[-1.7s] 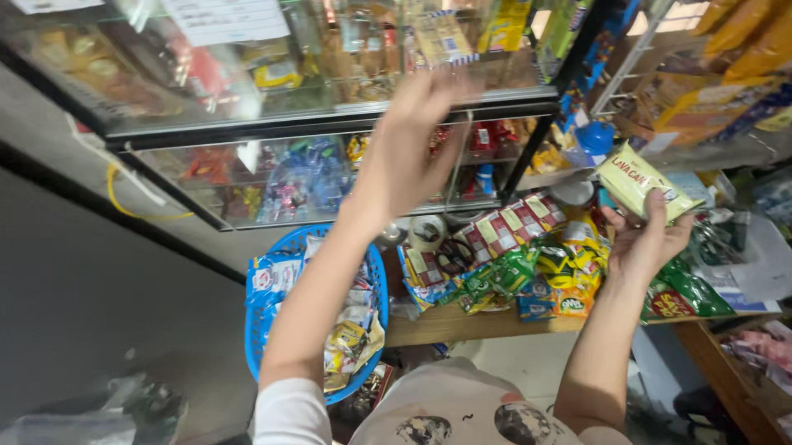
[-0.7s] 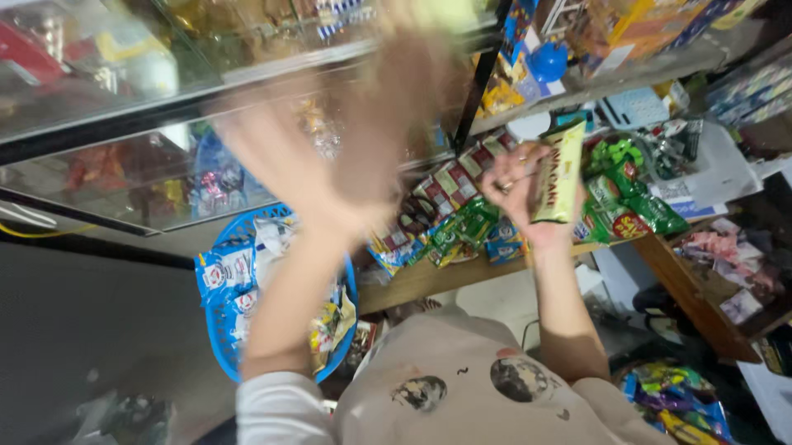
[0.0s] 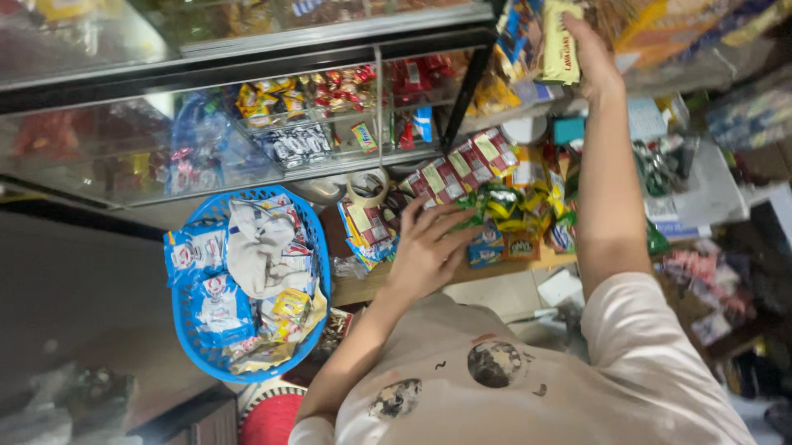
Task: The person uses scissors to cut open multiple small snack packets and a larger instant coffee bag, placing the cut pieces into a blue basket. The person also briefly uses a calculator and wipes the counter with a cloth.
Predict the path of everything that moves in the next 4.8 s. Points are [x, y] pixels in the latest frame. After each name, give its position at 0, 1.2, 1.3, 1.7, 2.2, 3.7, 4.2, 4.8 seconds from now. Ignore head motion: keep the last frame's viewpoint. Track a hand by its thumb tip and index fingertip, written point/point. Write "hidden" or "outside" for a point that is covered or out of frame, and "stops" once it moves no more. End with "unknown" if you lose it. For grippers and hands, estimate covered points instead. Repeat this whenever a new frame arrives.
black-handled scissors: [396, 204] [396, 204] [402, 223] [383, 228] [415, 265] [423, 247] [444, 228] [444, 228]
strip of maroon sachets: [439, 180] [439, 180] [439, 180] [439, 180] [431, 208] [457, 190] stops
left hand: [459, 245]/[475, 229] [335, 230]/[336, 221] [338, 234]/[338, 229] [301, 258]/[309, 257] [394, 292]/[394, 272] [334, 187]/[313, 167] [422, 258]/[415, 217] [520, 256]/[537, 226]
right hand: [568, 21]/[553, 28] [461, 199]/[459, 184] [416, 223]/[414, 211] [396, 222]/[402, 209] [445, 251]/[440, 236] [428, 226]/[428, 211] [649, 77]/[646, 69] outside

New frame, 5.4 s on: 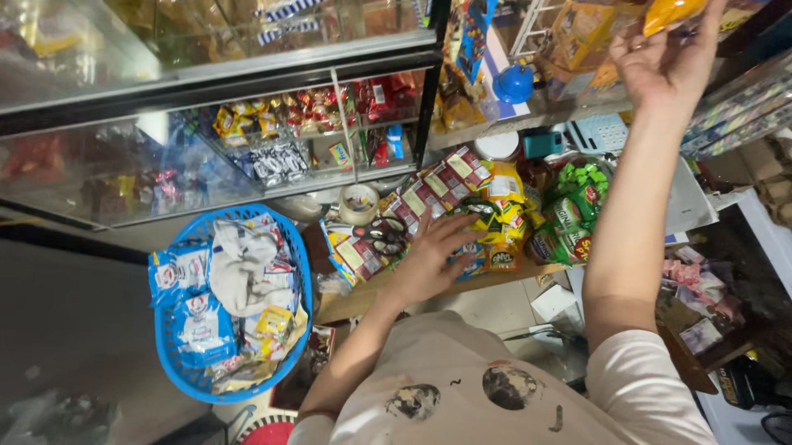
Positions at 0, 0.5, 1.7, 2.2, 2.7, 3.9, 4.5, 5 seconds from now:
black-handled scissors: [381, 235] hidden [324, 273] [330, 270] [380, 258] [325, 289] stops
strip of maroon sachets: [415, 205] [415, 205] [415, 205] [415, 205] [405, 217] [379, 211] stops
orange snack packet: [672, 14] [643, 31] hidden hidden hidden hidden hidden hidden
left hand: [470, 256]/[481, 234] [422, 221]/[424, 213] [237, 324]/[205, 322] [267, 281]/[269, 289] [365, 274]/[351, 279] [318, 242]/[322, 228] [319, 245]/[322, 231] [321, 250]/[324, 237]
right hand: outside/[675, 8] [694, 19]/[663, 27] [382, 270]/[381, 265] [378, 268]/[386, 260] [410, 260]/[417, 254] [373, 282]/[356, 293] [370, 283]/[359, 296] [366, 284]/[361, 300]

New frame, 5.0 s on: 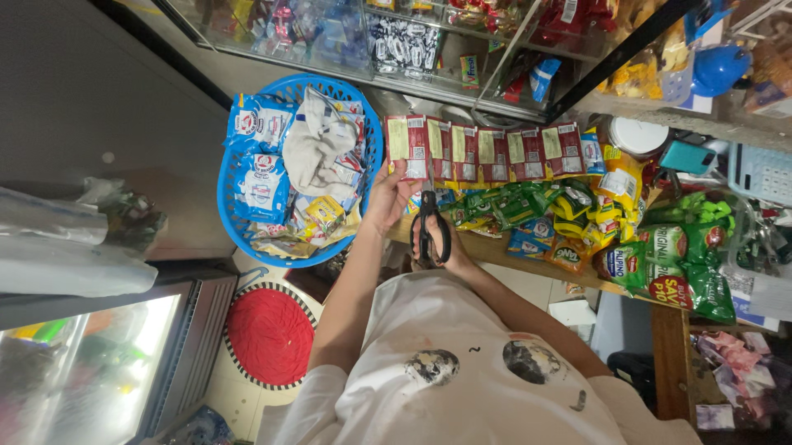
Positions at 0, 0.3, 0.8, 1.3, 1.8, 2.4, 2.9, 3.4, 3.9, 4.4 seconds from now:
black-handled scissors: [429, 215] [431, 210] [430, 206] [433, 201] [429, 200] [428, 195] [426, 193] [428, 190] stops
left hand: [402, 161]/[409, 149] [407, 174]/[407, 158] [406, 180]/[405, 159] [407, 184]/[406, 168] [406, 186]/[404, 170] [405, 185]/[403, 169] [402, 186]/[400, 170] [401, 187]/[400, 170] [396, 186]/[392, 165] [391, 191]/[387, 170]
right hand: [432, 215]/[416, 227] [438, 212]/[417, 224] [438, 209]/[417, 222] [438, 200]/[416, 216] [433, 198]/[416, 212] [432, 193]/[415, 209] [436, 190]/[412, 209] [437, 187]/[415, 205] [429, 188]/[412, 207] [435, 184]/[413, 204]

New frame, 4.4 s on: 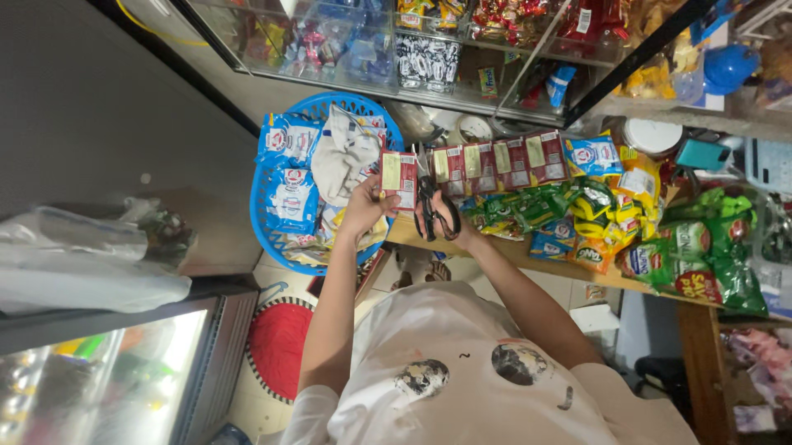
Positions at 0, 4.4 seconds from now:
black-handled scissors: [429, 195] [425, 149]
single maroon sachet: [398, 180] [348, 176]
left hand: [398, 199]/[395, 179] [621, 196]/[638, 163]
right hand: [441, 192]/[421, 212] [738, 55]/[788, 9]

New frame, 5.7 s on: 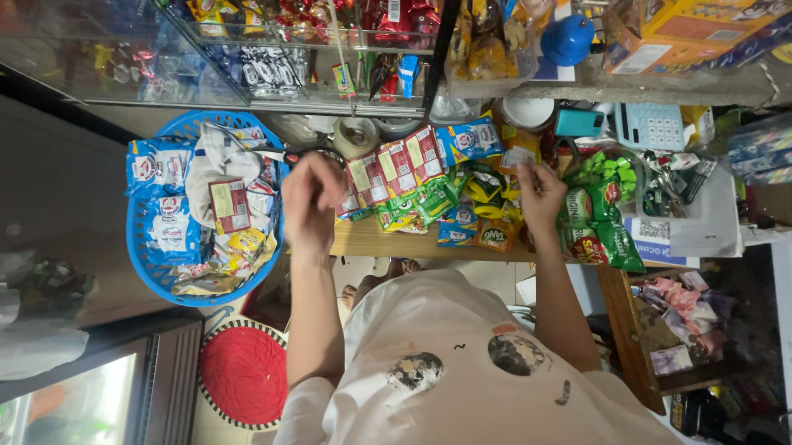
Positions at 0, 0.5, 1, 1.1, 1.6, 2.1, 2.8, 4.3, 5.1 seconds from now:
black-handled scissors: [297, 158] [297, 158] [297, 158] [297, 158] [296, 159] [382, 215] [368, 246] [362, 244] [355, 232]
strip of maroon sachets: [384, 173] [384, 173] [384, 173] [384, 173] [384, 173] [370, 186] [362, 176] stops
left hand: [304, 182]/[335, 191] outside [373, 248]/[357, 225] [355, 249]/[345, 230] [307, 220]/[299, 219] [353, 230]/[341, 225] [338, 201]/[326, 190] [339, 210]/[334, 198] [337, 213]/[329, 199]
right hand: [520, 166]/[521, 171] [494, 174]/[492, 173] [449, 189]/[449, 183] [440, 193]/[441, 187] [323, 174]/[317, 151] [383, 225]/[390, 222] [380, 252]/[366, 260] [369, 252]/[368, 260] [363, 231]/[359, 245]

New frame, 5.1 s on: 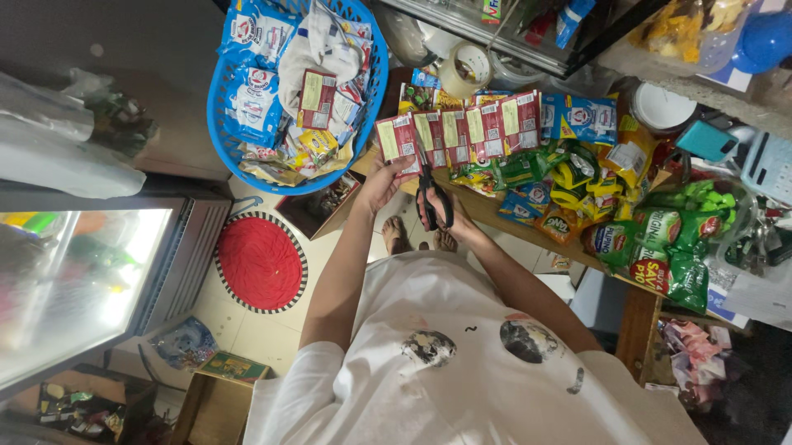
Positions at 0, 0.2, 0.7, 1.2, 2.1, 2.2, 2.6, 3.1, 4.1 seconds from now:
black-handled scissors: [428, 188] [431, 182] [429, 178] [440, 159] [471, 196] [472, 194] [468, 218] [443, 198] [444, 201]
strip of maroon sachets: [458, 133] [463, 135] [476, 134] [472, 138] stops
single maroon sachet: hidden hidden [399, 146] [352, 89] [336, 111] stops
left hand: [411, 161]/[405, 144] [415, 164]/[412, 148] [411, 164]/[406, 145] [355, 113]/[335, 91] [369, 135]/[365, 114] [409, 157]/[402, 153] [421, 151]/[416, 142] [421, 158]/[420, 151] [427, 159]/[423, 153]
right hand: [432, 188]/[420, 200] [435, 174]/[415, 190] [426, 172]/[416, 187] [426, 159]/[424, 165] [461, 207]/[482, 212] [463, 204]/[478, 207] [463, 222]/[465, 230] [446, 197]/[428, 208] [444, 201]/[434, 209]

